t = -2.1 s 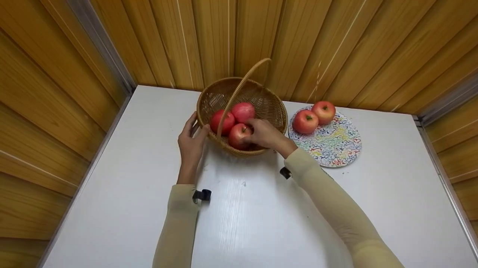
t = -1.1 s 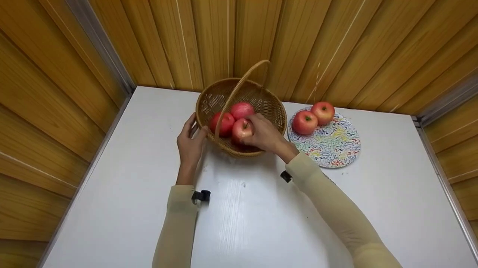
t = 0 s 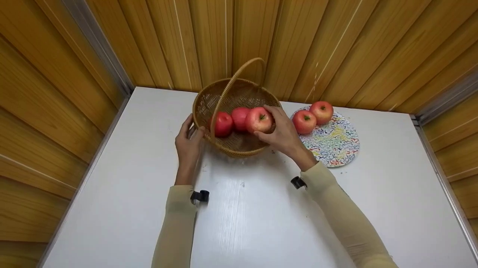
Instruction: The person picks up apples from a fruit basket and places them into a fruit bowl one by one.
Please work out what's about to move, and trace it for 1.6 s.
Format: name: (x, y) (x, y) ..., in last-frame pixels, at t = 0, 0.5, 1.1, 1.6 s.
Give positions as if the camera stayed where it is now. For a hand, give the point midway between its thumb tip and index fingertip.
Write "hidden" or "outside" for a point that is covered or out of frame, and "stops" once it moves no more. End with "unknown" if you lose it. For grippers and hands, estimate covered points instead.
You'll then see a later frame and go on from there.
red-yellow apple: (259, 121) (269, 120) (290, 115) (306, 116)
right hand: (263, 121) (275, 121) (297, 116) (313, 115)

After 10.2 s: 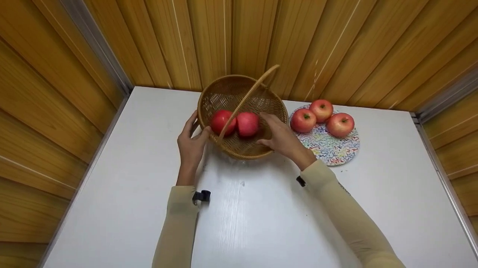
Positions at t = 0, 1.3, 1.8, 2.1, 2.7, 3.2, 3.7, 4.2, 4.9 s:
pinkish-red apple: (248, 124) (245, 135) (246, 137) (247, 136) (247, 129) (249, 126) (252, 123) (260, 121) (274, 119)
right hand: (262, 130) (250, 137) (248, 138) (250, 137) (248, 130) (252, 126) (257, 124) (266, 121) (280, 119)

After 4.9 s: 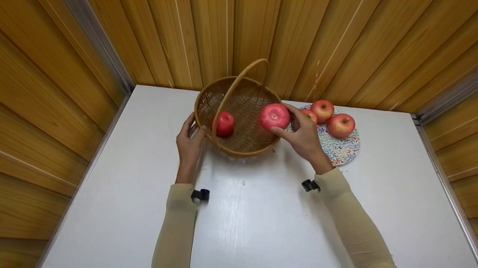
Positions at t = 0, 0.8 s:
pinkish-red apple: (275, 118) (294, 116)
right hand: (281, 119) (301, 118)

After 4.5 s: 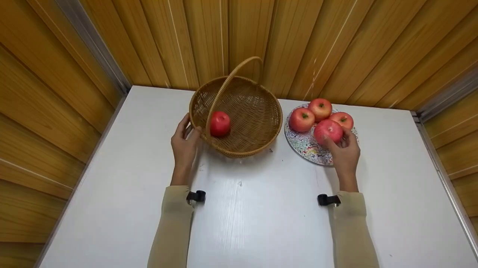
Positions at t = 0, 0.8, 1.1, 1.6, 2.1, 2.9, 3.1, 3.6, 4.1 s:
right hand: (338, 135) (332, 137) (332, 137) (334, 137) (334, 137) (339, 135) (341, 135) (350, 133) (348, 132)

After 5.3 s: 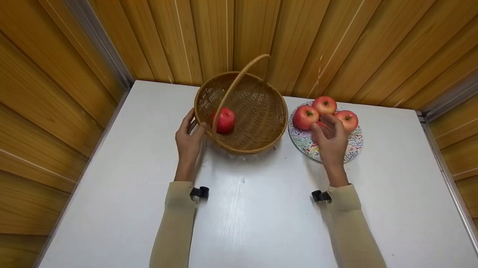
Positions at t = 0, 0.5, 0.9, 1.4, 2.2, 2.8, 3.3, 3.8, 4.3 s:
deep red apple: (223, 120) (223, 120) (223, 120) (223, 120) (223, 120) (223, 120) (223, 120) (223, 120) (253, 139)
right hand: (324, 122) (307, 119) (292, 117) (280, 117) (262, 114) (254, 112) (252, 113) (251, 119) (252, 124)

